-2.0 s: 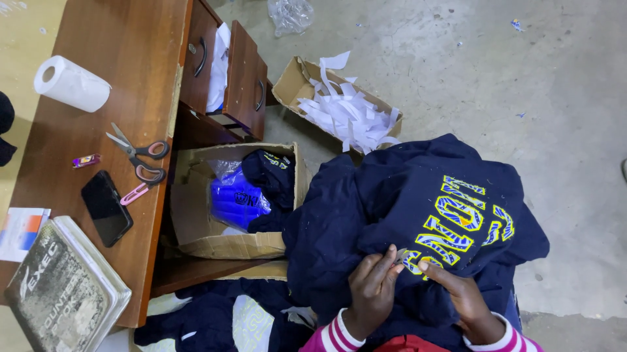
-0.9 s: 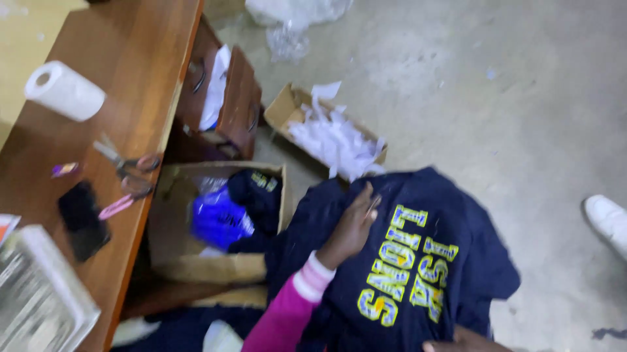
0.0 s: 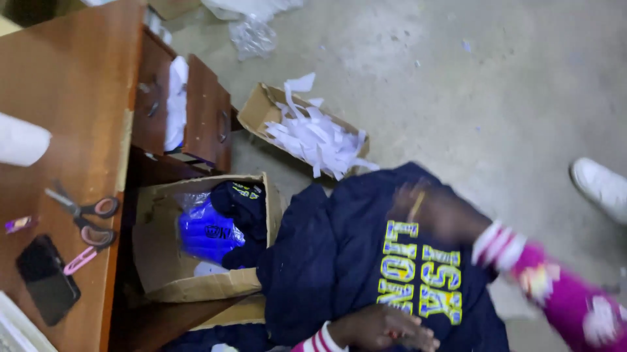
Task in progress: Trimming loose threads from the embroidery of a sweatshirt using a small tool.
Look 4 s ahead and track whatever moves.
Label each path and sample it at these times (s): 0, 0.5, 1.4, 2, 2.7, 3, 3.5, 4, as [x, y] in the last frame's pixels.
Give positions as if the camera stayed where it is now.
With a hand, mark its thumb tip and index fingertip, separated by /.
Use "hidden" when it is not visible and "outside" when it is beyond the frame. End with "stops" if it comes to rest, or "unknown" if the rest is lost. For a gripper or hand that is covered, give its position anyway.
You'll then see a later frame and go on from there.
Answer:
navy embroidered sweatshirt: [397, 259] [402, 267] [414, 259] [424, 263] [414, 259] [407, 255] stops
small red thread snips: [400, 333] [401, 344] [430, 332] [444, 327] [423, 296] [414, 282] [412, 282] [434, 288]
left hand: [401, 346]/[427, 347] outside [423, 314]/[449, 308] [433, 325]/[469, 336] [392, 280]/[405, 248] [432, 285]/[434, 271] [433, 286]/[431, 290] [433, 282]/[437, 284]
right hand: [428, 215]/[419, 214] [457, 173]/[458, 157] [487, 253]/[492, 268] [501, 263]/[499, 283] [472, 268]/[454, 260] [469, 268]/[451, 256] [472, 266]/[453, 253] [467, 266]/[451, 255]

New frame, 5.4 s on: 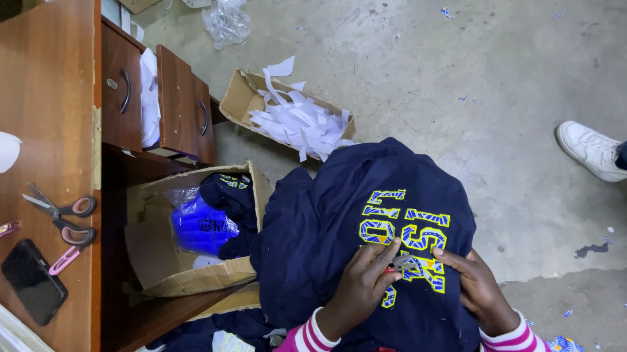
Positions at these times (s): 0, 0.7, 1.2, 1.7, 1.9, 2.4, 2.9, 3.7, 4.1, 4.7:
small red thread snips: [400, 265] [403, 261] [402, 264] [404, 262] [404, 262] [405, 267] [410, 268] [412, 272] stops
left hand: [397, 274]/[399, 243] [397, 272]/[402, 258] [400, 271]/[401, 252] [399, 268]/[403, 253] [399, 269]/[403, 252] [407, 277]/[405, 255] [409, 278]/[410, 260] [408, 280]/[409, 265] stops
right hand: [441, 252]/[430, 243] [439, 258]/[427, 242] [432, 276]/[434, 237] [431, 276]/[429, 240] [430, 276]/[431, 239] [453, 252]/[428, 243] [442, 258]/[425, 246] [439, 260]/[422, 252] [436, 263]/[418, 254] [439, 271]/[423, 261]

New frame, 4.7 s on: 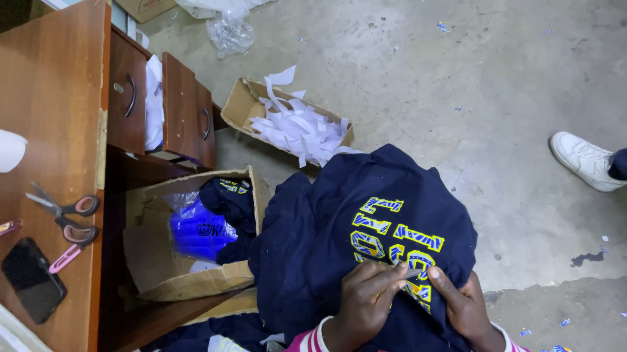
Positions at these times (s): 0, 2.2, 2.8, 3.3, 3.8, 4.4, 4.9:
navy embroidered sweatshirt: [388, 242] [406, 220] [403, 269] stops
navy embroidered sweatshirt: [231, 205] [215, 255] outside [260, 321] [28, 193] [238, 308] [322, 265]
small red thread snips: [409, 274] [243, 287] outside hidden hidden hidden [429, 315]
left hand: [403, 282]/[407, 266] [248, 279]/[255, 276] [248, 340]/[236, 327] [252, 339]/[256, 316] [107, 302]/[120, 288] outside/[283, 311] [429, 346]/[441, 336]
right hand: [435, 273]/[419, 263] [477, 191]/[473, 185] [308, 303]/[301, 297] [341, 268]/[310, 253] [235, 169]/[226, 154] [292, 182]/[271, 162] [442, 199]/[435, 203]

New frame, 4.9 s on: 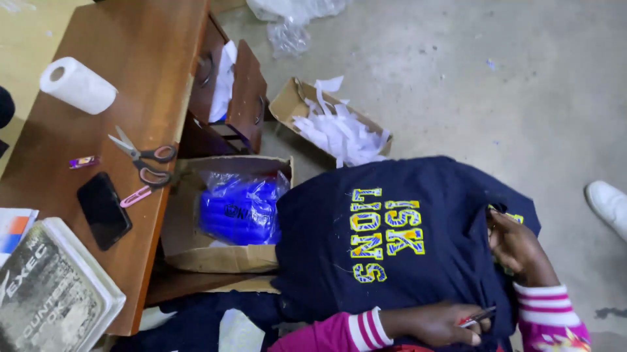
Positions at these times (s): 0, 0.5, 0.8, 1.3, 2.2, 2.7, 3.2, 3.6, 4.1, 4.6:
small red thread snips: [476, 317] [441, 305] [419, 298] [416, 303] [408, 269] [407, 264] [409, 263] [411, 263] [416, 260] [416, 263]
right hand: [495, 215]/[488, 217] [434, 283]/[424, 281] [429, 282]/[424, 284] [433, 281]/[422, 277] [434, 275]/[423, 269] [434, 275]/[423, 273] [431, 275]/[421, 265] [432, 273]/[425, 255] [433, 270]/[429, 245] [432, 271]/[427, 249]

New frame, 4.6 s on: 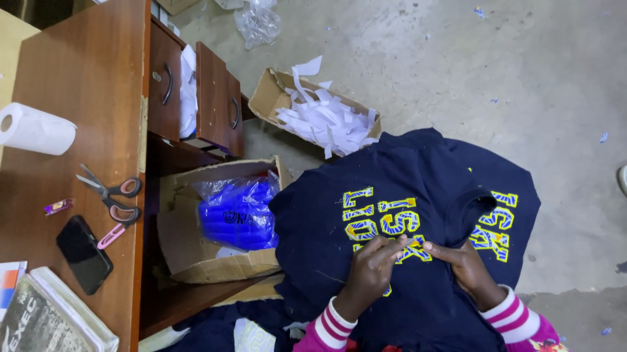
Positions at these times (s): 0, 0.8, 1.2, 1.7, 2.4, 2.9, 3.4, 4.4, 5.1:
small red thread snips: [406, 244] [408, 244] [406, 246] [398, 242] [397, 241] [400, 244] [384, 219] [403, 204] [391, 216]
left hand: [397, 251]/[407, 236] [399, 251]/[407, 233] [402, 251]/[410, 232] [393, 250]/[396, 230] [395, 249]/[397, 229] [398, 249]/[404, 229] [388, 223]/[387, 206] [402, 214]/[402, 199] [393, 220]/[392, 206]
right hand: [427, 247]/[420, 224] [429, 238]/[426, 210] [429, 238]/[426, 211] [428, 241]/[422, 220] [440, 251]/[431, 243] [432, 208]/[415, 213] [427, 226]/[416, 215] [425, 227]/[417, 219] [427, 226]/[419, 220]

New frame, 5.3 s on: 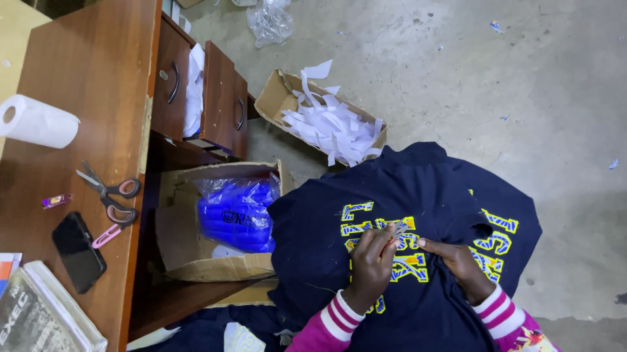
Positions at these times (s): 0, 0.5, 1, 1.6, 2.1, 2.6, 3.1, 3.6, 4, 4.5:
small red thread snips: [396, 235] [397, 232] [381, 240] [381, 241] [381, 240] [384, 243] [383, 241] [385, 237] [394, 233] [389, 235]
right hand: [428, 250]/[418, 242] [432, 254]/[421, 243] [437, 254]/[430, 261] [441, 254]/[435, 257] stops

